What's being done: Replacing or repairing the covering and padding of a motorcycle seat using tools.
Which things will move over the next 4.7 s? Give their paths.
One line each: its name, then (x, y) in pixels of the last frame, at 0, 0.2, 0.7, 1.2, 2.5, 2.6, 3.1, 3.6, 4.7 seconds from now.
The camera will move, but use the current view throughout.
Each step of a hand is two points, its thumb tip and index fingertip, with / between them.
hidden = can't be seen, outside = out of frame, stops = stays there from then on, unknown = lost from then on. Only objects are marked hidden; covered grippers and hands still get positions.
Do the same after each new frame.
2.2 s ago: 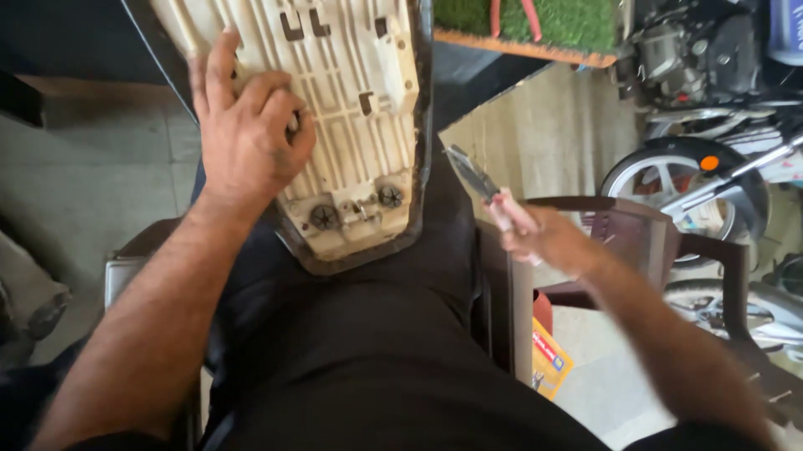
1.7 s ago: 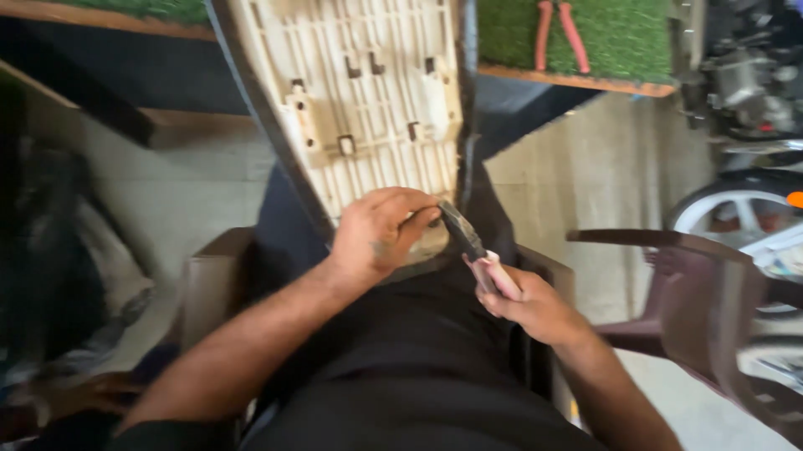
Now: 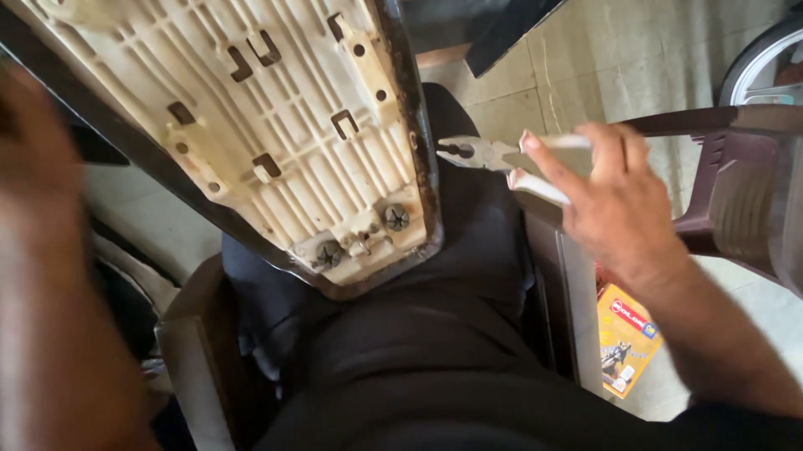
motorcycle seat with cream plastic base: (270, 119) (270, 119) (283, 131) (284, 135) (250, 77) (250, 77) (250, 77) (250, 77) (222, 75)
pale pink-handled combination pliers: (517, 160) (504, 155) (484, 169) (483, 174) (456, 256) (472, 245) (505, 212) (518, 166) outside
right hand: (568, 189)/(529, 142) (583, 146)/(507, 127) (543, 183)/(486, 140) (544, 186)/(495, 143) (482, 290)/(455, 250) (496, 280)/(470, 237) (512, 262)/(487, 228) (513, 212)/(502, 172) outside

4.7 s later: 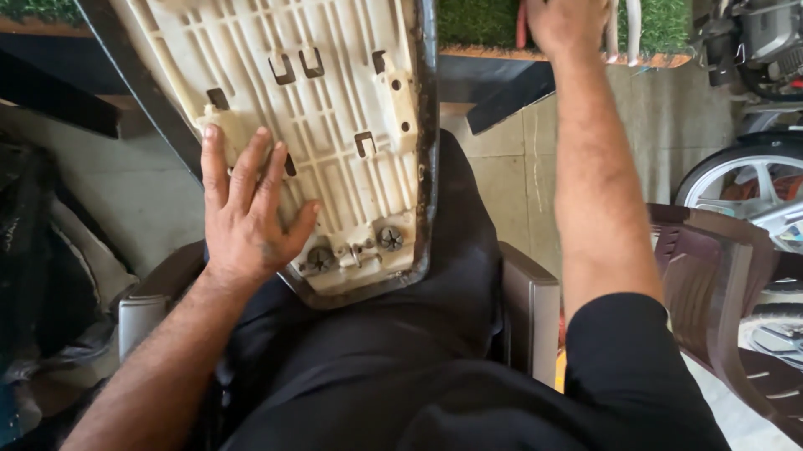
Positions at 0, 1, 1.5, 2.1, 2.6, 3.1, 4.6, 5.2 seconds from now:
motorcycle seat with cream plastic base: (295, 125) (306, 175) (312, 175) (313, 166) (323, 155) (327, 154) (320, 132) (314, 130)
red-handled needle-nose pliers: (524, 23) (500, 263) (478, 248) (488, 228) (504, 225) (502, 219) (519, 226) (495, 209)
left hand: (309, 204)/(279, 146) (307, 195)/(285, 156) (312, 195)/(292, 176) (302, 181)/(292, 174) (296, 180)/(291, 174) (298, 182)/(295, 175) (292, 178)/(286, 175) (300, 180)/(293, 178)
right hand: outside/(534, 16) (511, 268)/(514, 240) (491, 253)/(504, 237) (499, 233)/(495, 225) (497, 243)/(507, 232) (502, 247)/(514, 233) (494, 241)/(516, 231) (483, 225)/(496, 238)

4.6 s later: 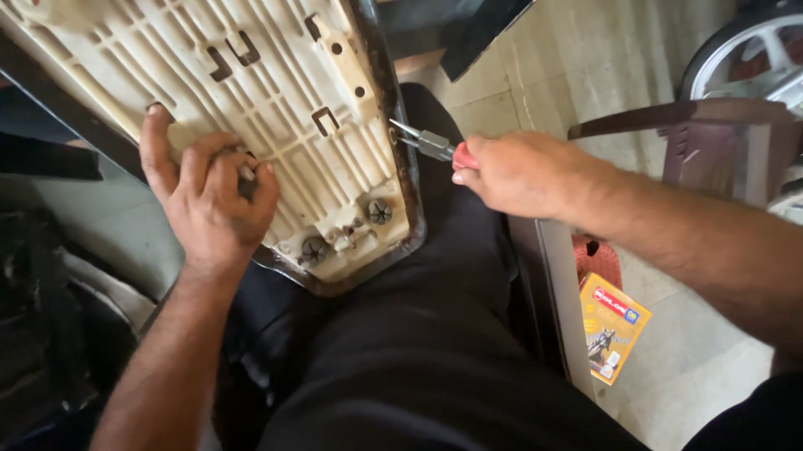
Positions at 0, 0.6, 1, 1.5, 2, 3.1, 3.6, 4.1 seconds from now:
motorcycle seat with cream plastic base: (245, 113) (245, 113) (237, 96) (225, 96) (230, 100) (231, 80) (235, 93) (244, 86)
red-handled needle-nose pliers: (455, 154) (439, 143) (451, 139) (450, 142) (438, 149) (450, 145) (453, 127) (440, 124)
right hand: (459, 181)/(482, 166) (442, 167)/(460, 177) (456, 164)/(472, 152) (452, 172)/(467, 160) (443, 174)/(462, 169) (451, 168)/(471, 157) (451, 148)/(479, 146) (444, 148)/(470, 151)

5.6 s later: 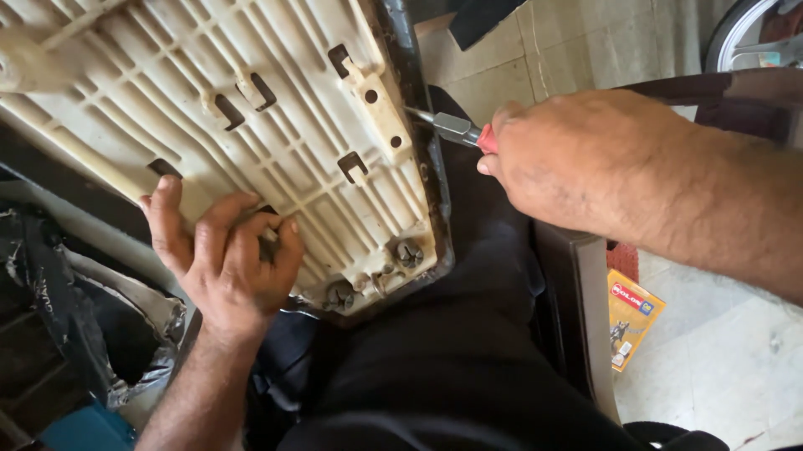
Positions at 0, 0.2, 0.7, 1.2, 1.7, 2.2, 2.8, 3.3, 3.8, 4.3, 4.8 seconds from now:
motorcycle seat with cream plastic base: (238, 132) (234, 123) (237, 98) (222, 103) (306, 185) (332, 167) (320, 126) (329, 106) (319, 118) (300, 123) (286, 131)
red-handled needle-nose pliers: (481, 137) (475, 128) (487, 136) (498, 134) (517, 150) (502, 149) (509, 125) (565, 112) (483, 265) (363, 272) (310, 284)
left hand: (275, 216)/(262, 221) (278, 220)/(266, 224) (285, 222)/(271, 229) (275, 220)/(266, 225) (230, 254)/(158, 228) (317, 288)/(254, 245) (342, 274)/(271, 227) (258, 229)/(271, 199) (220, 172)/(186, 114) (210, 183)/(185, 115) (204, 193)/(176, 118)
right hand: (512, 182)/(489, 157) (582, 122)/(510, 131) (494, 161)/(530, 153) (488, 166)/(498, 163) (522, 192)/(494, 150) (510, 192)/(478, 146) (481, 156)/(483, 117) (526, 134)/(539, 109) (471, 289)/(470, 271) (367, 316)/(357, 278) (303, 326)/(306, 269)

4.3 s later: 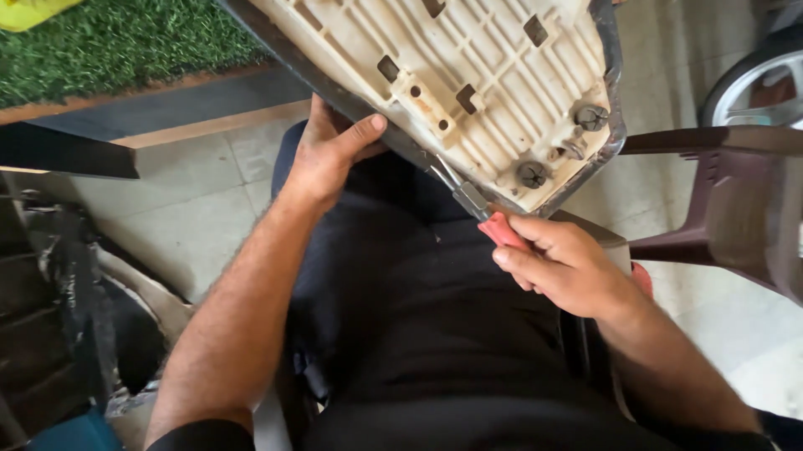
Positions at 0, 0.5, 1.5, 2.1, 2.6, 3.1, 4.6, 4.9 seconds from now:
motorcycle seat with cream plastic base: (464, 75) (455, 79) (482, 81) stops
red-handled needle-nose pliers: (489, 219) (446, 224) (510, 281) (512, 278) stops
left hand: (379, 118)/(351, 73) (378, 123)/(348, 72) (426, 163)/(413, 167) (424, 156)/(417, 156) (390, 145)/(384, 145) (404, 165)/(398, 174) (14, 2)/outside (33, 38)/(40, 20)
right hand: (499, 253)/(481, 226) (439, 260)/(454, 200) (508, 307)/(513, 261) (515, 293)/(523, 239) (520, 272)/(529, 233) (534, 242)/(534, 219) (558, 234)/(557, 212) (676, 167)/(678, 158)

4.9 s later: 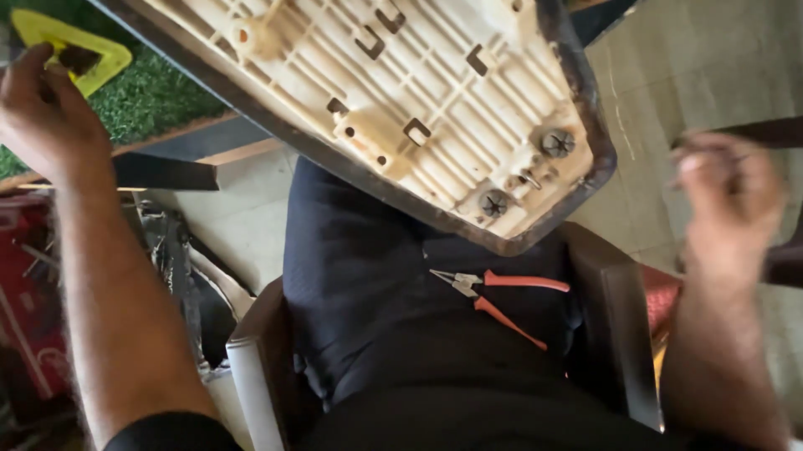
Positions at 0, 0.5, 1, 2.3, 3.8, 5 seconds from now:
motorcycle seat with cream plastic base: (401, 94) (401, 94) (401, 94) (402, 113) (405, 128) (428, 134)
red-handled needle-nose pliers: (489, 292) (485, 284) (451, 298) (371, 301) (380, 253) (380, 250)
left hand: (57, 89)/(59, 73) (389, 309)/(380, 284) (442, 347)/(430, 301) (382, 331)/(367, 300) (375, 287)/(361, 238) (379, 275)/(362, 235)
right hand: (684, 166)/(688, 153) (512, 323)/(503, 266) (498, 354)/(469, 281) (572, 134)/(548, 138) (554, 135)/(542, 129) (561, 130)/(539, 130)

